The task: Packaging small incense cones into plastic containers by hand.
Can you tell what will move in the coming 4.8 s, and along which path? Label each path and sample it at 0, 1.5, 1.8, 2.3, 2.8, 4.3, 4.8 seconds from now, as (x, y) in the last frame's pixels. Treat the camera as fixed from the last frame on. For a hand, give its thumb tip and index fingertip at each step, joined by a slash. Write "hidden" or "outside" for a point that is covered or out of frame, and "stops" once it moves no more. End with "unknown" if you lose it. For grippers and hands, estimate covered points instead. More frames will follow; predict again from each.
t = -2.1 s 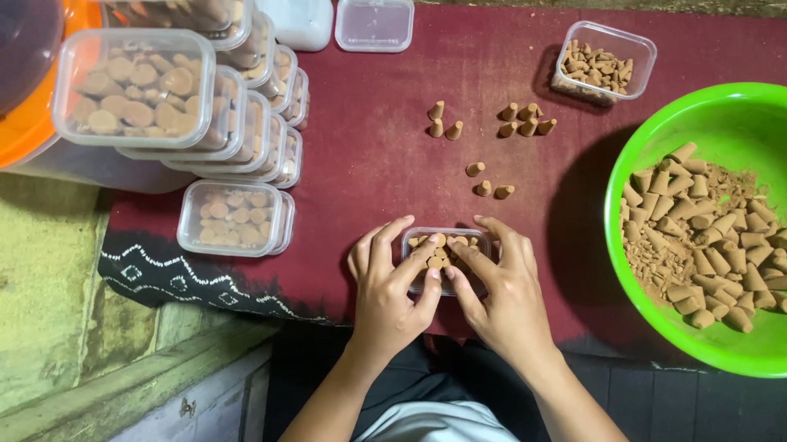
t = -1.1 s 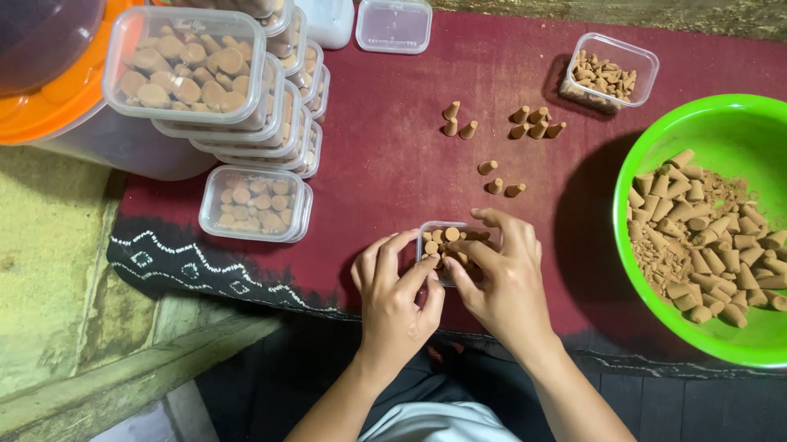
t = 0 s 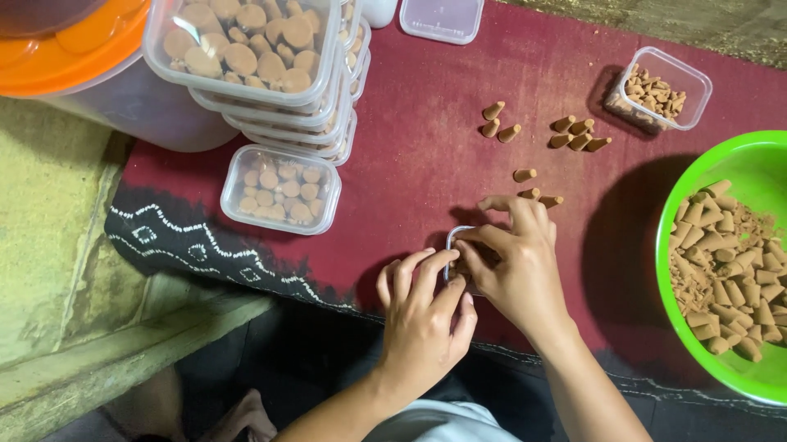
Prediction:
left hand: (465, 295)/(464, 282) (497, 194)/(507, 176) (495, 177)/(504, 158) (447, 172)/(447, 151) (434, 172)/(435, 150) (489, 149)/(491, 145) (484, 154)/(487, 145)
right hand: (458, 245)/(460, 237) (536, 194)/(546, 180) (521, 181)/(531, 171) (476, 154)/(483, 140) (460, 148)/(460, 137) (503, 155)/(513, 140) (497, 163)/(512, 146)

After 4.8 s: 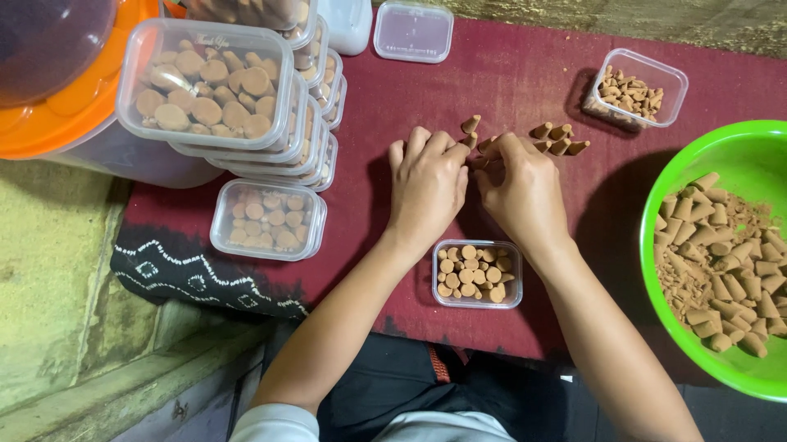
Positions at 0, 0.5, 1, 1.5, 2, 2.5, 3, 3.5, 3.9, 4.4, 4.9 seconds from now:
small tan incense cone: hidden hidden hidden hidden hidden hidden hidden (605, 160) (528, 291) (483, 359) (475, 339)
left hand: (463, 170)/(465, 161) (494, 171)/(499, 153) (594, 142)/(609, 119) (600, 91)/(614, 82) (588, 96)/(606, 86) (586, 86)/(608, 82) (591, 84)/(612, 74) (596, 168)/(605, 154) (527, 297)/(537, 281) (476, 362)/(477, 360) (469, 343)/(470, 336)
right hand: (478, 177)/(490, 160) (521, 183)/(531, 176) (640, 154)/(649, 145) (653, 86)/(649, 92) (644, 89)/(642, 93) (602, 100)/(628, 95) (645, 94)/(635, 69) (598, 183)/(611, 160) (523, 289)/(530, 284) (484, 364)/(487, 355) (480, 345)/(485, 339)

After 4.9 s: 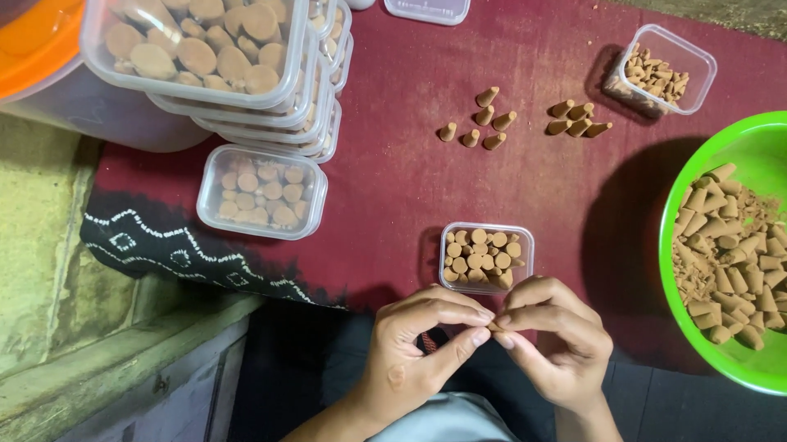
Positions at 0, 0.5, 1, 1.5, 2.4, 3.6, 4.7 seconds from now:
small tan incense cone: (493, 325) (548, 284) (514, 243) (505, 249) (503, 251) (504, 252) hidden
left hand: (489, 330)/(490, 322) (425, 272)/(430, 261) (426, 261)/(430, 252) (431, 260)/(435, 254) (424, 257)/(429, 251) (432, 254)/(441, 243) (451, 255)/(458, 232)
right hand: (496, 331)/(501, 324) (552, 279)/(557, 280) (528, 250)/(523, 244) (518, 249)/(517, 246) (521, 258)/(512, 249) (518, 264)/(510, 255) (505, 268)/(511, 250)

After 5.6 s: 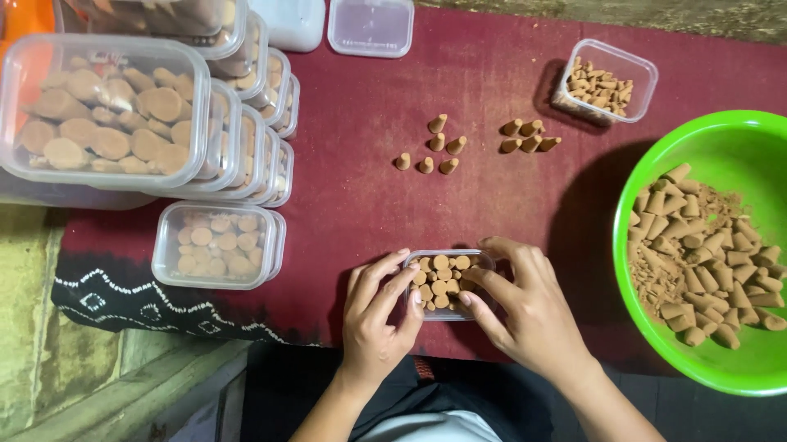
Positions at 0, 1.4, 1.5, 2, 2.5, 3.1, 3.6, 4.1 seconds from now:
small tan incense cone: hidden hidden hidden hidden hidden (579, 203) (496, 334) (469, 316)
left hand: (414, 287)/(416, 265) (601, 73)/(614, 59) (601, 77)/(613, 61) (613, 74)/(606, 62) (601, 83)/(594, 75) (572, 211)/(576, 192) (489, 340)/(496, 326) (450, 322)/(457, 312)
right hand: (463, 296)/(472, 276) (619, 78)/(615, 89) (618, 82)/(614, 93) (609, 87)/(601, 91) (623, 71)/(615, 74) (578, 209)/(590, 202) (500, 335)/(514, 341) (471, 324)/(474, 319)

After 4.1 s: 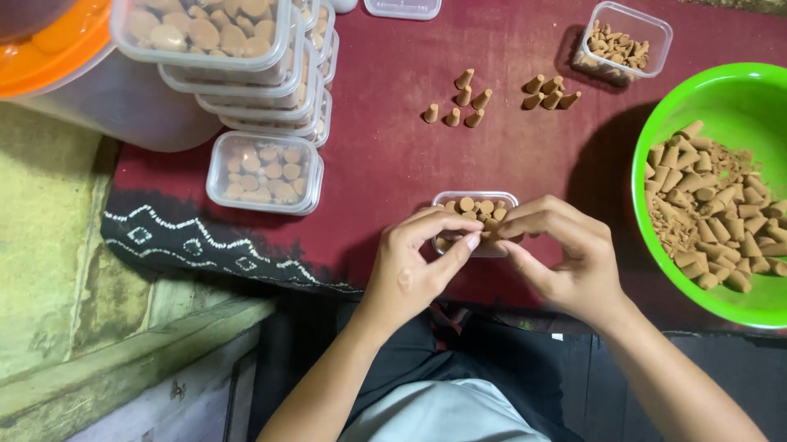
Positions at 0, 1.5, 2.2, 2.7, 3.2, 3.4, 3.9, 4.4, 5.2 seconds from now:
small tan incense cone: (493, 235) (486, 213) (491, 213) (500, 269) (532, 336) (547, 363) (534, 355) (494, 218) (480, 216)
left hand: (476, 236)/(483, 226) (455, 236)/(461, 219) (452, 237)/(456, 223) (497, 267)/(492, 256) (522, 335)/(526, 330) (532, 362)/(540, 360) (517, 362)/(521, 357) (454, 255)/(461, 241) (445, 247)/(453, 236)
right hand: (495, 243)/(497, 236) (490, 212)/(495, 212) (496, 210)/(498, 214) (508, 279)/(512, 279) (536, 350)/(534, 329) (547, 374)/(549, 358) (540, 358)/(550, 354) (503, 216)/(506, 220) (496, 218)/(482, 211)

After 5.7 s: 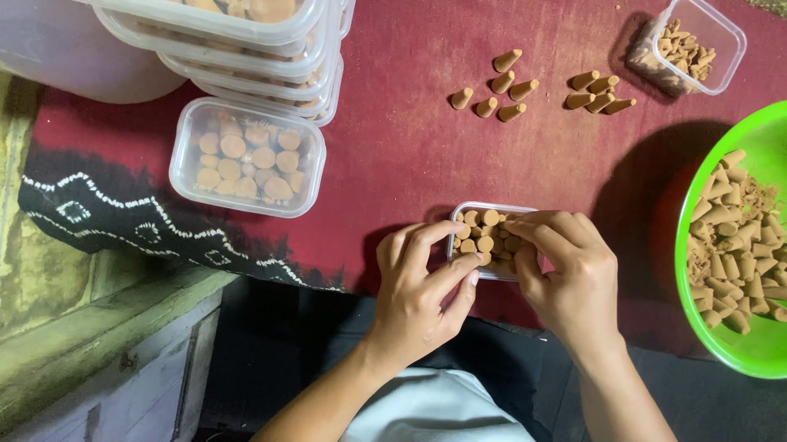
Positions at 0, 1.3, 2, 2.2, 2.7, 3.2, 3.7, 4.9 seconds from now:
open clear plastic container of packed incense cones: (494, 241) (497, 241) (498, 242) (497, 242) (501, 243) (501, 241) (503, 243) (532, 249)
left hand: (472, 269)/(479, 260) (476, 270)/(480, 261) (495, 248)/(500, 227) (500, 246)/(502, 224) (490, 252)/(502, 224) (487, 267)/(499, 246) (486, 273)/(497, 253) (716, 98)/(768, 62)
right hand: (530, 238)/(507, 233) (530, 241)/(510, 234) (530, 240)/(513, 232) (527, 240)/(512, 229) (526, 248)/(512, 233) (524, 258)/(510, 243) (525, 263)/(514, 253) (778, 99)/(779, 82)

